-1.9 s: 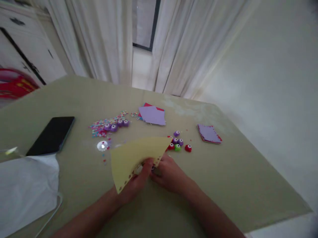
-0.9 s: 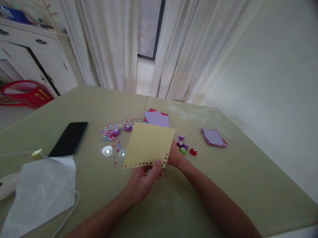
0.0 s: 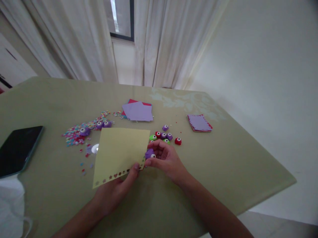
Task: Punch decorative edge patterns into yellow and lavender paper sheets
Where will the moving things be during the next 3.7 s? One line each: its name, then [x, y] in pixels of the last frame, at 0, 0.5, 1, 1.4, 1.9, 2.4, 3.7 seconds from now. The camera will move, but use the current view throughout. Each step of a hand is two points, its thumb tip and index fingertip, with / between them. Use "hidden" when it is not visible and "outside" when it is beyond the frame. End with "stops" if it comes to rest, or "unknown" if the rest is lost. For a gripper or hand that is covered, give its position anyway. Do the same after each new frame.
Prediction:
purple craft punch: [150, 155] [146, 160] [144, 160] [145, 162] [144, 163] [144, 163] hidden
left hand: [137, 166]/[138, 165] [136, 165]/[137, 154] [138, 161]/[140, 150] [138, 163]/[140, 150] [139, 163]/[140, 151] [139, 163]/[142, 152] [140, 163]/[141, 153]
right hand: [142, 166]/[148, 149] [139, 167]/[144, 159] [142, 159]/[142, 161] [141, 159]/[141, 162] [140, 160]/[140, 163] [141, 159]/[140, 163] [140, 161]/[138, 161]

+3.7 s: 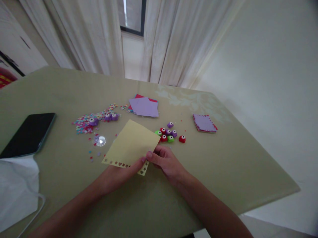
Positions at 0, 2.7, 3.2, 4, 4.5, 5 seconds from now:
yellow paper sheet: [132, 145] [122, 142] [124, 142] [124, 143] [128, 143] [128, 147]
purple craft punch: [93, 122] [154, 154] stops
left hand: [145, 155]/[146, 147] [142, 154]/[138, 162] [142, 156]/[143, 154] [142, 154]/[142, 157] [143, 156]/[146, 153] [140, 155]/[138, 172]
right hand: [146, 154]/[143, 154] [145, 166]/[153, 149] [143, 168]/[153, 150] [143, 169]/[154, 148] [144, 166]/[155, 149] [143, 166]/[149, 149]

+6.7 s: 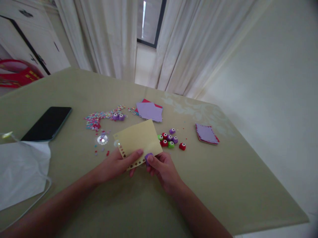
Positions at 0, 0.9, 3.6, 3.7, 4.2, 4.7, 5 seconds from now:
yellow paper sheet: [138, 141] [136, 140] [115, 171] [115, 171] [115, 171] [112, 166] [112, 131]
purple craft punch: [149, 157] [146, 161] [175, 165] [175, 165] [175, 165] [175, 165] hidden
purple craft punch: [121, 117] [121, 117] [121, 117] [121, 117] [122, 116] [132, 123] [163, 136]
right hand: [146, 157]/[145, 162] [139, 165]/[141, 164] unknown

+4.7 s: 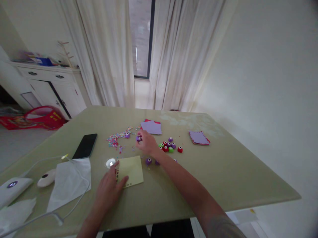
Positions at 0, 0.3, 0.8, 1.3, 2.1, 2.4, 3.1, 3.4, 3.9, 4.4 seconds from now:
yellow paper sheet: [130, 171] [131, 141] [146, 138] [148, 141] [150, 143] [150, 142] [150, 143] [151, 144] [153, 145] [154, 146]
purple craft punch: [139, 139] [164, 145] [160, 155] [160, 156] [160, 158] [159, 157] [159, 153] [159, 153] [160, 155] [160, 156]
left hand: [125, 173]/[118, 163] [134, 149]/[132, 152] [148, 145]/[145, 157] [148, 148]/[147, 161] [149, 149]/[148, 161] [149, 148]/[149, 160] [150, 150]/[149, 161] [151, 150]/[151, 161] stops
right hand: [139, 142]/[138, 135] [162, 145]/[162, 143] [156, 156]/[159, 148] [156, 156]/[160, 151] [156, 156]/[159, 151] [156, 156]/[160, 151] [160, 150]/[161, 149] [161, 148]/[160, 149] [161, 149]/[160, 152] [161, 149]/[161, 154]

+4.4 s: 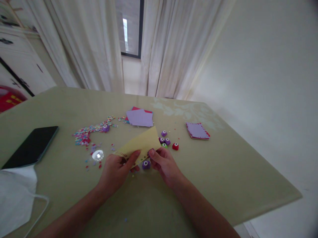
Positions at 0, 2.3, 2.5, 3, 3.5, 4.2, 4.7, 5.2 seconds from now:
yellow paper sheet: [141, 144] [131, 133] [132, 136] [132, 135] [135, 140] [138, 136] [138, 139] [130, 135]
purple craft punch: [105, 128] hidden [159, 144] [153, 149] hidden hidden hidden hidden
left hand: [138, 152]/[137, 165] [127, 140]/[129, 140] [130, 140]/[128, 137] [133, 143]/[126, 136] unknown

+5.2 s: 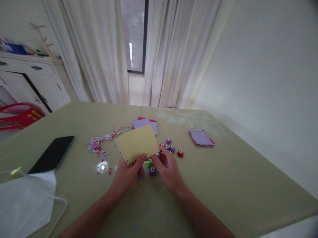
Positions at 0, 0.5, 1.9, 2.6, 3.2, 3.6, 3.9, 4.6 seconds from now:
left hand: [146, 154]/[145, 160] [143, 153]/[142, 162] [144, 155]/[143, 162] [146, 158]/[145, 162] [148, 159]/[147, 164] stops
right hand: [151, 155]/[151, 149] [150, 159]/[153, 151] [152, 158]/[154, 153] [154, 156]/[153, 154] [154, 155]/[153, 158] stops

